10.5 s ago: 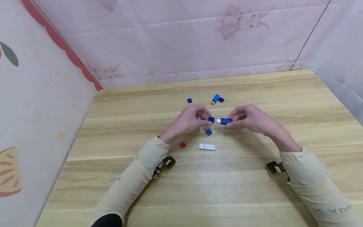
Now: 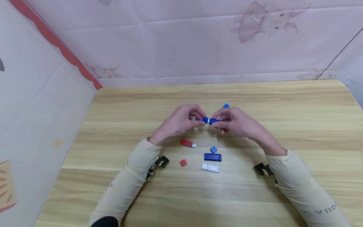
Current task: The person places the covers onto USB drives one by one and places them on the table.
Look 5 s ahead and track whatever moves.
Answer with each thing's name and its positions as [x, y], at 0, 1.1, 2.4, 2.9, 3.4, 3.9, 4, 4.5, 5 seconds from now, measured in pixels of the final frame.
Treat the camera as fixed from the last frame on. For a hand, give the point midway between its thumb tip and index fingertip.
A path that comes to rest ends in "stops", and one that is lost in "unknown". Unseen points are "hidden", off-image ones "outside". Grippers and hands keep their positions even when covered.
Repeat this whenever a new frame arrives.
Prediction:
dark blue USB drive: [214, 121] [214, 123] [215, 141] stops
dark blue USB cap: [205, 120] [206, 123] [207, 141] stops
left hand: [202, 122] [204, 125] [205, 141] [205, 140] [207, 142] [212, 148] stops
right hand: [210, 124] [210, 127] [216, 143] [216, 143] [219, 137] [225, 124] [226, 122] [225, 114] [223, 111]

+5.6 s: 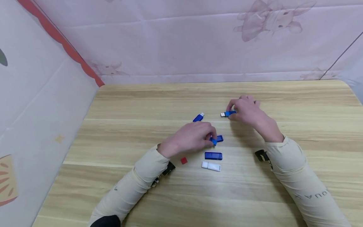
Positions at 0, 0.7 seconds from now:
light blue USB cap: [213, 141] [207, 132]
left hand: [212, 142] [205, 133]

